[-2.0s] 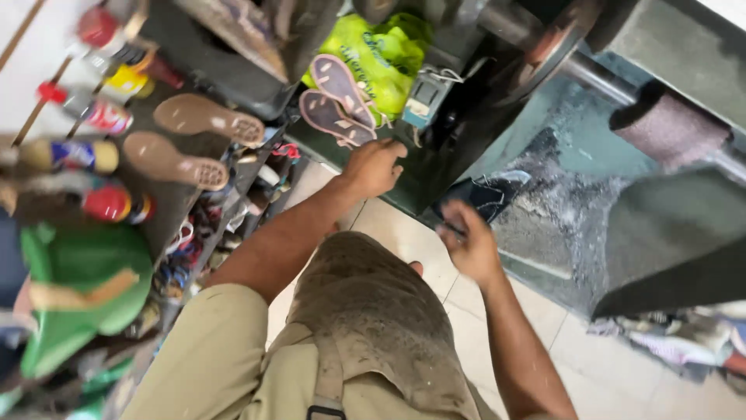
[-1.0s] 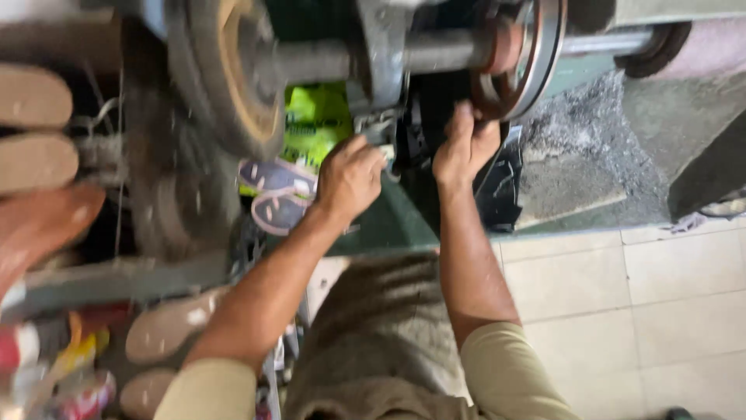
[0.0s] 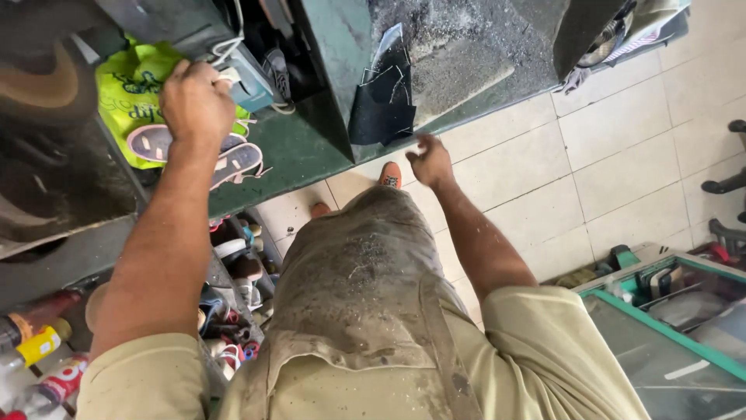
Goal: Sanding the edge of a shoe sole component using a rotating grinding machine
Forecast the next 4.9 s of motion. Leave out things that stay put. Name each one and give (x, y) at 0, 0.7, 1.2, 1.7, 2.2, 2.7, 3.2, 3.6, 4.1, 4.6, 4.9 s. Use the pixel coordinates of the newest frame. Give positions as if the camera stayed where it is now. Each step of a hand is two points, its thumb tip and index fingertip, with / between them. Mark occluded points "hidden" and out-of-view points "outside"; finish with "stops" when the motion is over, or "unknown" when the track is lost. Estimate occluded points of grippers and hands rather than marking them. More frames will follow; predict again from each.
tan leather piece: hidden hidden outside outside outside (740, 278) (564, 157) (522, 81) outside outside outside
dark mottled curved strip: hidden hidden outside outside outside outside (614, 174) (573, 85) outside outside outside
left hand: (222, 82)/(213, 82) (353, 212)/(340, 201) unknown
right hand: (408, 153)/(417, 139) (420, 103)/(435, 88) (545, 293)/(550, 288) outside outside outside (589, 183)/(591, 175) (557, 96)/(555, 89) (506, 6)/outside outside outside

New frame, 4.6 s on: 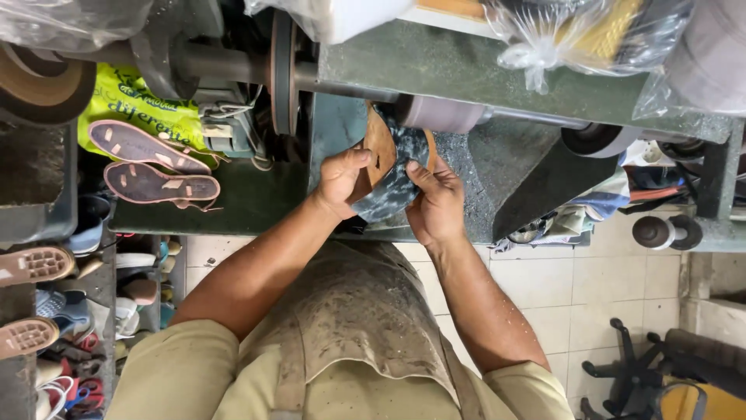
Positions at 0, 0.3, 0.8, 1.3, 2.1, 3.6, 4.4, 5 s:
tan leather piece: (388, 146) (377, 146) (373, 136) (370, 127) (380, 124) (375, 120) (372, 269) (421, 262)
dark mottled curved strip: (403, 163) (392, 162) (388, 160) (386, 152) (389, 152) (396, 147) (371, 289) (420, 274)
left hand: (371, 159)/(392, 135) (368, 170)/(390, 132) (371, 168)/(385, 136) (372, 159)/(378, 140) (384, 159)/(396, 142) (397, 160)/(393, 129) (392, 263)/(388, 261) (415, 282)/(415, 264)
right hand: (408, 163)/(410, 149) (399, 165)/(399, 152) (393, 156)/(395, 147) (391, 152)/(392, 143) (400, 148)/(401, 140) (403, 141)/(406, 127) (386, 287)/(401, 244) (421, 297)/(430, 281)

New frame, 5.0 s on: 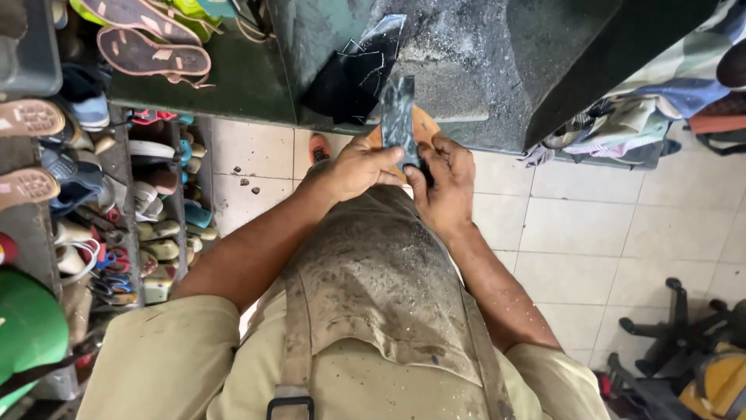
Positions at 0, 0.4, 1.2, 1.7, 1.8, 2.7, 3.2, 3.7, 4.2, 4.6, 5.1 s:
tan leather piece: (414, 131) (377, 137) (349, 47) (378, 12) (382, 1) outside outside outside outside outside outside
dark mottled curved strip: (399, 125) (380, 111) (365, 67) (381, 39) (381, 22) outside outside outside outside outside outside
left hand: (404, 153)/(409, 136) (370, 110)/(384, 109) (362, 28)/(370, 40) (380, 5)/(377, 9) outside outside outside outside outside outside outside
right hand: (406, 167)/(419, 148) (397, 141)/(400, 124) (379, 89)/(365, 84) (399, 42)/outside (406, 58)/(408, 18) outside outside (381, 7)/outside outside outside (372, 37)/outside

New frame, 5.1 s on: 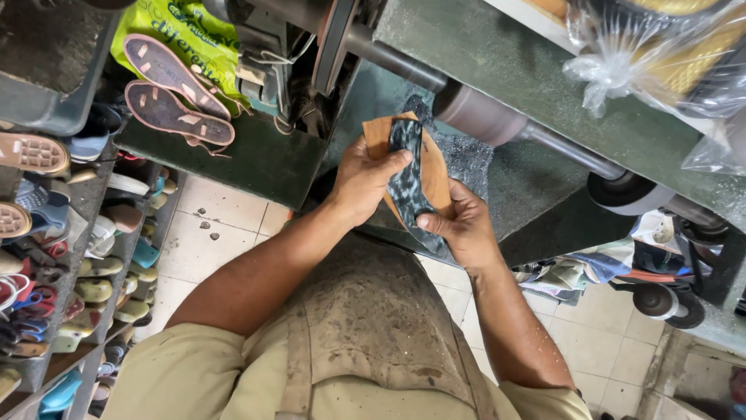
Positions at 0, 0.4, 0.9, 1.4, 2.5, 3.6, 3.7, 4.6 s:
tan leather piece: (417, 166) (430, 157) (441, 152) (443, 140) (441, 154) (464, 141) (464, 141) (455, 149)
dark mottled curved strip: (407, 184) (420, 172) (432, 170) (435, 153) (425, 168) (441, 141) (441, 142) (433, 144)
left hand: (420, 151)/(409, 141) (430, 144)/(416, 133) (436, 165)/(432, 143) (437, 160)/(436, 137) (429, 182)/(429, 140) (446, 174)/(454, 136) (447, 170)/(455, 133) (444, 157)/(447, 150)
right hand: (410, 221)/(424, 178) (426, 205)/(437, 167) (435, 198)/(449, 166) (435, 170)/(448, 141) (434, 204)/(461, 170) (452, 151)/(462, 140) (451, 148)/(461, 138) (434, 164)/(445, 154)

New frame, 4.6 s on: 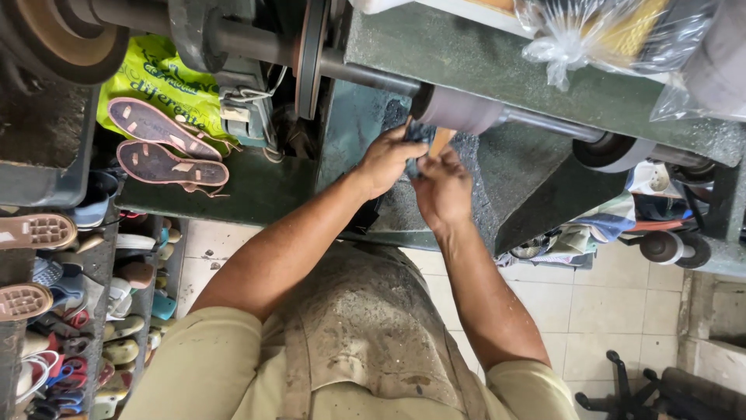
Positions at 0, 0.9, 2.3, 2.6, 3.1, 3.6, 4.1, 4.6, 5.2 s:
tan leather piece: (438, 140) (394, 212) (392, 185) (400, 181) (413, 157) (409, 141) (407, 141) (410, 185) (451, 299)
dark mottled curved strip: (416, 140) (397, 200) (398, 188) (403, 184) (412, 159) (403, 156) (404, 155) (410, 185) (446, 296)
left hand: (429, 150)/(430, 143) (402, 174)/(391, 178) (389, 163)/(377, 173) (388, 142)/(382, 148) (410, 159)/(405, 118) (404, 145)/(400, 98) (402, 153)/(400, 109) (407, 172)/(403, 145) (456, 298)/(464, 281)
right hand: (422, 159)/(430, 147) (405, 201)/(408, 180) (406, 200)/(436, 177) (411, 205)/(410, 186) (421, 170)/(417, 154) (416, 148)/(416, 137) (413, 149)/(415, 139) (413, 209)/(416, 193) (476, 302)/(504, 296)

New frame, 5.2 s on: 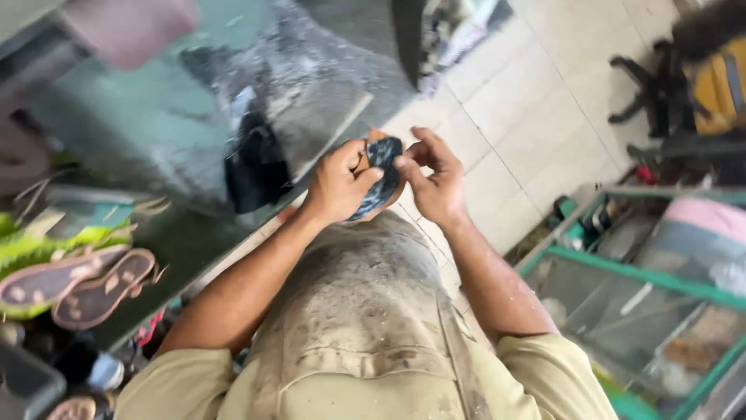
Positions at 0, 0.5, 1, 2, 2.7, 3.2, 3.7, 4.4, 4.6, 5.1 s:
tan leather piece: (377, 177) (554, 284) (603, 238) (642, 241) (463, 313) (352, 353) (294, 347) (240, 347) (229, 350) (207, 301)
dark mottled curved strip: (380, 175) (522, 280) (691, 343) outside hidden hidden hidden hidden hidden hidden
black curved strip with white markings: (261, 152) (261, 152) (261, 152) (261, 152) (261, 152) (261, 152) (261, 152) (261, 152) (247, 145) (215, 213)
wide black sheet piece: (253, 183) (253, 183) (253, 183) (253, 183) (253, 183) (253, 183) (232, 181) (220, 153) stops
left hand: (381, 171)/(374, 151) (532, 269)/(532, 257) (612, 227)/(607, 222) (649, 237)/(637, 228) (455, 312)/(432, 300) (339, 358)/(332, 357) (289, 358)/(283, 360) (236, 356)/(229, 358) (227, 361)/(221, 362) (195, 314)/(179, 305)
right hand: (398, 159)/(415, 129) (606, 298)/(601, 292) (730, 356)/(719, 355) outside (542, 258)/(534, 243) (343, 213)/(332, 205) (263, 174)/(259, 166) (267, 164)/(266, 148) (264, 159)/(266, 140) (204, 210)/(184, 194)

